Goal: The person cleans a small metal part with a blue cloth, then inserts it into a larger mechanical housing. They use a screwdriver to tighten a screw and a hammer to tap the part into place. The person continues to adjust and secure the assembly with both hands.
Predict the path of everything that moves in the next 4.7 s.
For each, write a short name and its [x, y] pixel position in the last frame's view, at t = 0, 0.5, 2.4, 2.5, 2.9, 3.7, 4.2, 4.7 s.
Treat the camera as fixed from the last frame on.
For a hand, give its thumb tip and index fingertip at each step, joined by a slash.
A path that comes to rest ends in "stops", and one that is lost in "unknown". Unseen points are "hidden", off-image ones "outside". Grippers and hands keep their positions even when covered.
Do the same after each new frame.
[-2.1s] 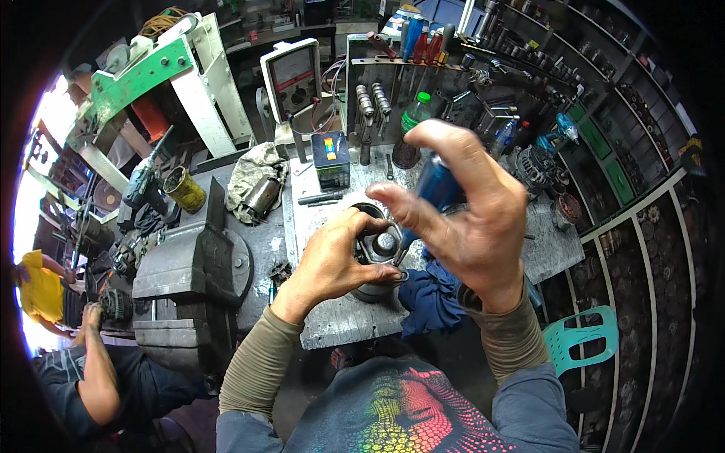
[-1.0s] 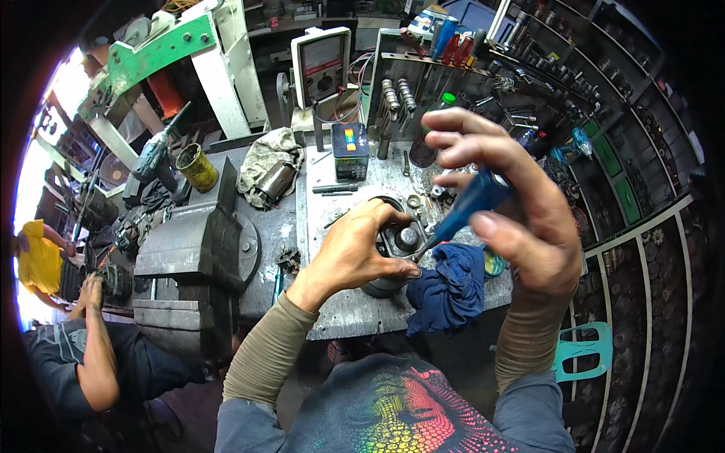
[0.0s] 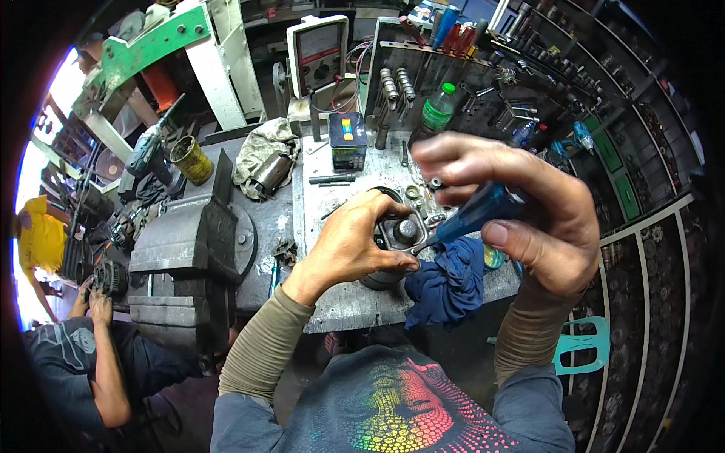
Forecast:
large blue-handled screwdriver: [470, 215] [492, 204] [405, 180] [404, 180] [404, 170] [402, 140] [410, 115] [400, 126]
left hand: [413, 263]/[403, 211] [414, 264]/[403, 212] [374, 209]/[390, 196] [371, 207]/[390, 194] [367, 204]/[386, 188] [444, 142]/[441, 122] [438, 143]/[427, 122] [445, 139]/[437, 110]
right hand: [472, 229]/[451, 151] [475, 249]/[466, 212] [430, 81]/[402, 127] [426, 80]/[401, 124] [414, 80]/[381, 96] [370, 119]/[444, 94] [386, 116]/[410, 78] [387, 106]/[383, 69]

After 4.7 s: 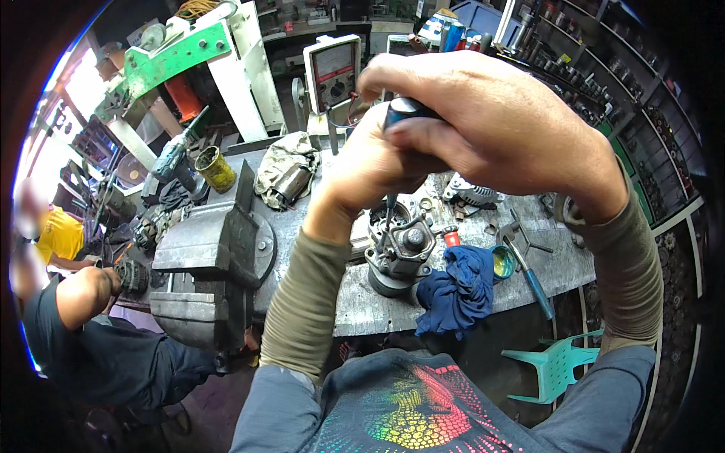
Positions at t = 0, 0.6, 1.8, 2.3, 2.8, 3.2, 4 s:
large blue-handled screwdriver: [401, 142] [406, 135] [409, 137] [403, 136] [395, 140] [410, 131] [395, 122]
left hand: [443, 152]/[436, 126] [438, 155]/[426, 128] [448, 159]/[446, 143] [437, 164]/[433, 135] [435, 158]/[434, 132] [448, 138]/[434, 116] [444, 99]/[458, 111]
right hand: [387, 125]/[384, 92] [403, 131]/[413, 109] [397, 131]/[394, 99] [394, 136]/[396, 110] [387, 141]/[386, 100] [390, 136]/[403, 103] [385, 267]/[406, 211]

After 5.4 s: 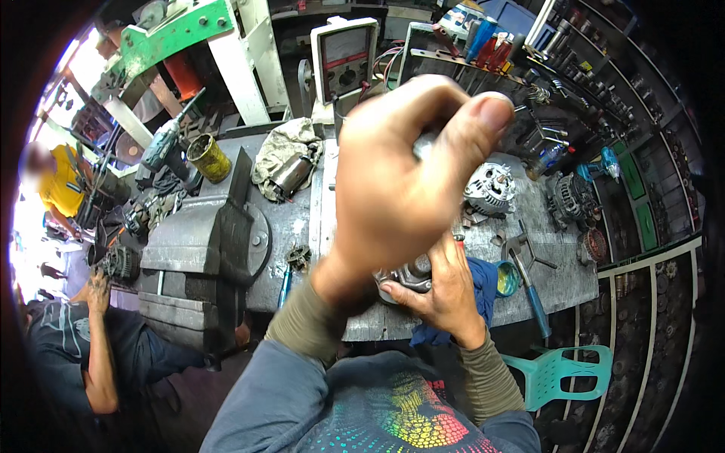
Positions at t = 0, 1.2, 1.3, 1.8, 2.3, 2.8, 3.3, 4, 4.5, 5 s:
large blue-handled screwdriver: [424, 153] [427, 185] [453, 200] [454, 159] [464, 183] [472, 180] [492, 184] [491, 169] [501, 172] [500, 175]
metal starter motor housing: [408, 275] hidden hidden [406, 280] [426, 291] stops
left hand: [503, 121]/[489, 146] [509, 144]/[481, 150] [511, 159]/[478, 170] [503, 156]/[480, 153] [423, 222]/[436, 197] [431, 214]/[449, 191] [472, 218]/[465, 163] [515, 189]/[516, 155] [515, 180]/[507, 147] [515, 186]/[507, 163]
right hand: [385, 286]/[414, 238] [385, 290]/[411, 238] [387, 294]/[412, 240] [400, 293]/[421, 229] [462, 174]/[462, 117] [480, 166]/[478, 128] [465, 150]/[503, 126] [486, 160]/[497, 139] [510, 159]/[518, 135] [476, 141]/[519, 131]

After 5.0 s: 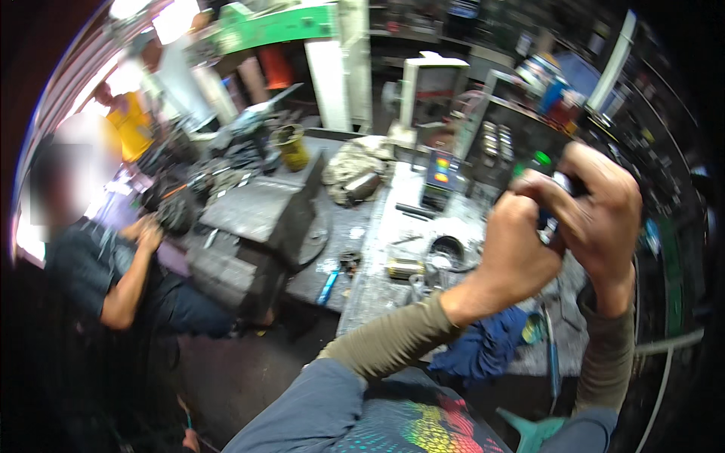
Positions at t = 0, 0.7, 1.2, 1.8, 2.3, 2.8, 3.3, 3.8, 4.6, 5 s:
large blue-handled screwdriver: [546, 217] [532, 209] [540, 193] [525, 218] [537, 187] [532, 202] [525, 202] [501, 219] [464, 211] [470, 214]
left hand: [557, 232]/[554, 210] [552, 218]/[552, 208] [561, 218]/[558, 210] [546, 224]/[551, 214] [551, 225]/[543, 214] [553, 236]/[552, 212] [538, 231]/[537, 204] [474, 264]/[481, 257] [472, 245]/[470, 256] [478, 250]/[476, 257]
right hand: [531, 183]/[565, 181] [527, 194]/[560, 179] [524, 201]/[546, 182] [529, 186]/[539, 161] [534, 190]/[537, 157] [540, 201]/[539, 180] [548, 198]/[538, 172] [492, 172]/[501, 164] [572, 239]/[571, 213] [540, 323]/[549, 321]

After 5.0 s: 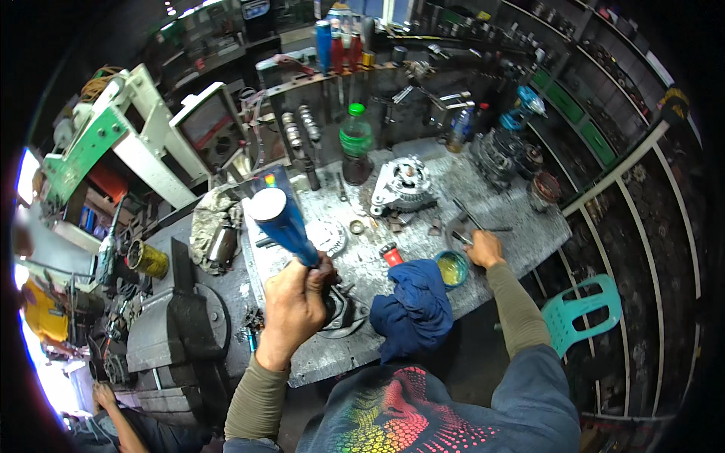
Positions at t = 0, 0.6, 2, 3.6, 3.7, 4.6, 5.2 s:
large blue-handled screwdriver: [290, 233] [335, 218] [258, 265] [385, 205] [385, 206] [300, 213] [315, 201]
hammer with blue grip: [485, 254] [586, 51] [486, 244] stops
small gray piece of sandpaper: [434, 229] [434, 229] [434, 229] [404, 178] [396, 173] [401, 173] [394, 148]
left hand: [319, 262]/[325, 266] [334, 260]/[334, 254] [312, 267]/[315, 277] [365, 262]/[348, 256] [365, 262]/[348, 257] [334, 213]/[284, 153] [353, 173]/[311, 151]
right hand: [467, 248]/[474, 240] [469, 84]/[470, 60] [450, 231]/[447, 222] [334, 143]/[340, 118] [335, 140]/[341, 115] [308, 150]/[317, 130] [336, 132]/[344, 95]

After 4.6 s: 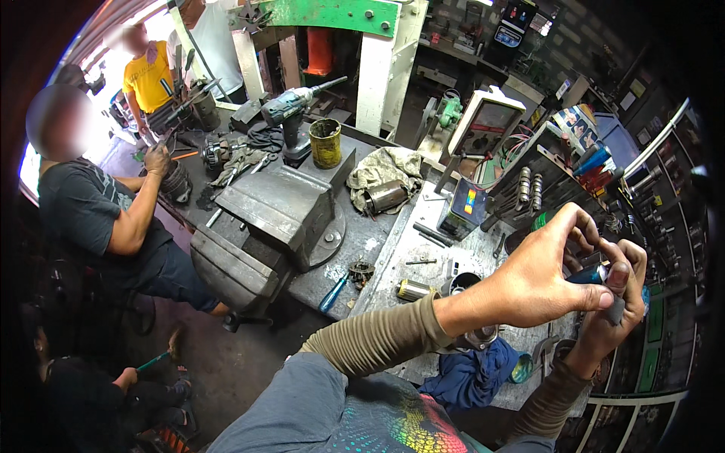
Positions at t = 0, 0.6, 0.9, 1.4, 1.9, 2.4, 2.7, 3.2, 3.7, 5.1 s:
large blue-handled screwdriver: [580, 280] [585, 280] [582, 278] [581, 282] [581, 280] [572, 285] [570, 285] [555, 286] [543, 300] [546, 331]
small gray piece of sandpaper: [614, 304] [621, 290] [615, 283] [620, 259] [619, 282] [620, 278] [597, 279] hidden hidden hidden
left hand: [610, 304]/[591, 240] [622, 294]/[601, 254] [612, 298]/[595, 254] [593, 301]/[584, 256] [594, 298]/[586, 259] [591, 303]/[583, 258] [588, 306]/[580, 258] [564, 308]/[558, 282] [537, 328]/[541, 302] [522, 335]/[518, 323]
right hand: [615, 263]/[604, 243] [618, 262]/[631, 249] [621, 263]/[633, 253] [614, 275]/[622, 257] [630, 287]/[639, 263] [635, 264]/[644, 263] [613, 248]/[606, 230] [583, 263]/[564, 266] [606, 342]/[584, 334] unknown

